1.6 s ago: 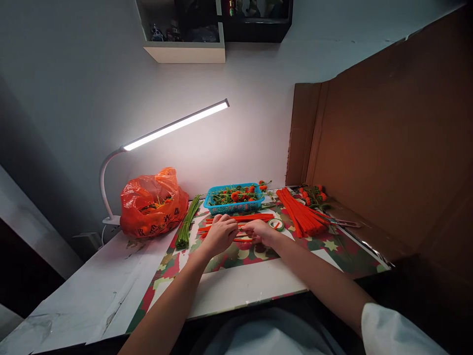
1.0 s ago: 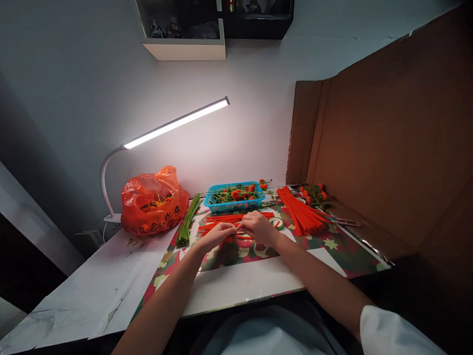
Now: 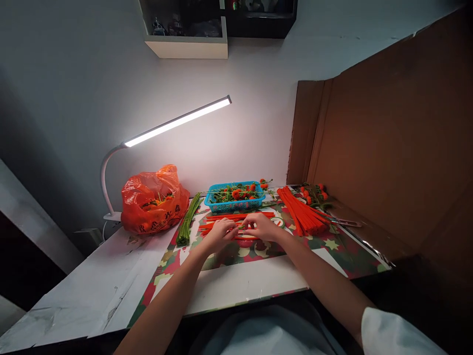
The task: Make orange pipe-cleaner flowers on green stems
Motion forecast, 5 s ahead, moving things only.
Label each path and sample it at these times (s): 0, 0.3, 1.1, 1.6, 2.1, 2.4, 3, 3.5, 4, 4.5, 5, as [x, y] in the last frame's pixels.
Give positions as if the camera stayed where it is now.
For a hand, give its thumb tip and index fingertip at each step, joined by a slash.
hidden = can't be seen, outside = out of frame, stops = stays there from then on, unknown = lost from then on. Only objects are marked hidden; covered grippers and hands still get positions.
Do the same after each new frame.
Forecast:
orange pipe-cleaner flower with green stem: [238, 230] [236, 229] [238, 222] [234, 217] [237, 222] [237, 223] [239, 222] [239, 223] [240, 226] [240, 225] [238, 219]
left hand: [239, 229]/[237, 237] [238, 227]/[237, 239] [237, 224]/[237, 228] [235, 222]/[235, 213] [235, 224]/[239, 214] [235, 225]/[236, 218] [237, 225]/[238, 222] [237, 223]/[235, 224] [239, 228]/[238, 229] [240, 225]/[238, 224] [236, 218]/[236, 216]
right hand: [243, 233]/[243, 230] [241, 229]/[238, 230] [240, 224]/[242, 227] [244, 219]/[245, 222] [240, 227]/[242, 228] [243, 224]/[242, 224] [243, 225]/[246, 230] [243, 221]/[243, 226] [241, 226]/[242, 227] [243, 223]/[243, 226] [242, 218]/[243, 224]

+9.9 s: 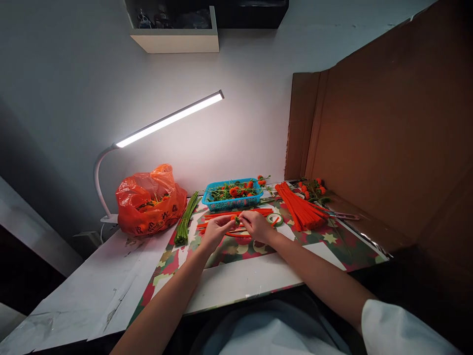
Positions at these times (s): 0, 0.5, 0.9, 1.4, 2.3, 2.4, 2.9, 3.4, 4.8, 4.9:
left hand: [236, 221]/[237, 218] [235, 221]/[234, 223] [237, 222]/[237, 223] [237, 222]/[236, 225] [237, 225]/[239, 214] [239, 227]/[242, 216] [237, 223]/[239, 211] [238, 222]/[241, 214] [242, 229]/[242, 232] [243, 229]/[242, 232]

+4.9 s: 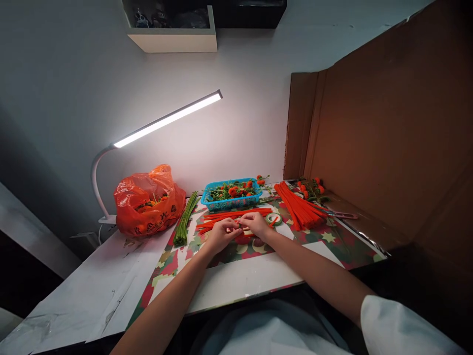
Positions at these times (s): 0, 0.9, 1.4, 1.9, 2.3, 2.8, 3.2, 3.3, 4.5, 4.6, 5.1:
orange pipe-cleaner flower with green stem: [239, 226] [231, 220] [238, 234] stops
roll of green floral tape: [273, 218] [273, 218] [271, 221] [266, 235] [272, 233] hidden hidden hidden hidden hidden hidden
left hand: [242, 229]/[241, 232] [233, 222]/[229, 228] [241, 231]/[237, 232] [237, 227]/[235, 229] [237, 228]/[237, 227] [237, 229]/[238, 229] stops
right hand: [235, 220]/[239, 225] [242, 223]/[242, 226] [258, 217]/[264, 216] [275, 242]/[269, 231] [261, 238]/[259, 236] [241, 232]/[242, 234] [240, 230]/[241, 230] [240, 230]/[241, 229] [241, 228]/[239, 225] [241, 228]/[239, 224] [242, 230]/[243, 231]

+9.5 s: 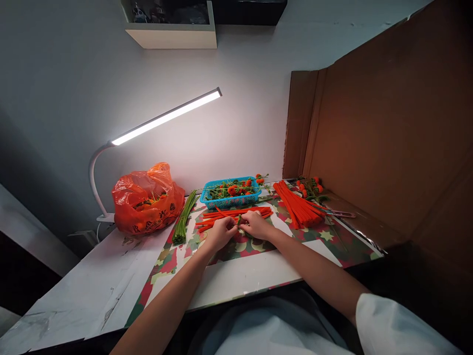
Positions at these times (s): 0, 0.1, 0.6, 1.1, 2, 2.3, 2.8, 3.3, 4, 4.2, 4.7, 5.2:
orange pipe-cleaner flower with green stem: [239, 227] [239, 227] [232, 231] [236, 224] [232, 229] [232, 229] [231, 233] [234, 225] [232, 229] [230, 230] [235, 225] [231, 229]
right hand: [239, 226]/[242, 228] [239, 226]/[242, 228] [236, 227]/[238, 229] [240, 223]/[241, 226] [235, 227]/[235, 225] [234, 230]/[234, 227] [235, 231]/[234, 231] [236, 224]/[238, 226] [234, 227]/[232, 227] [232, 224]/[233, 225] [235, 222]/[239, 226] [232, 224]/[234, 227]

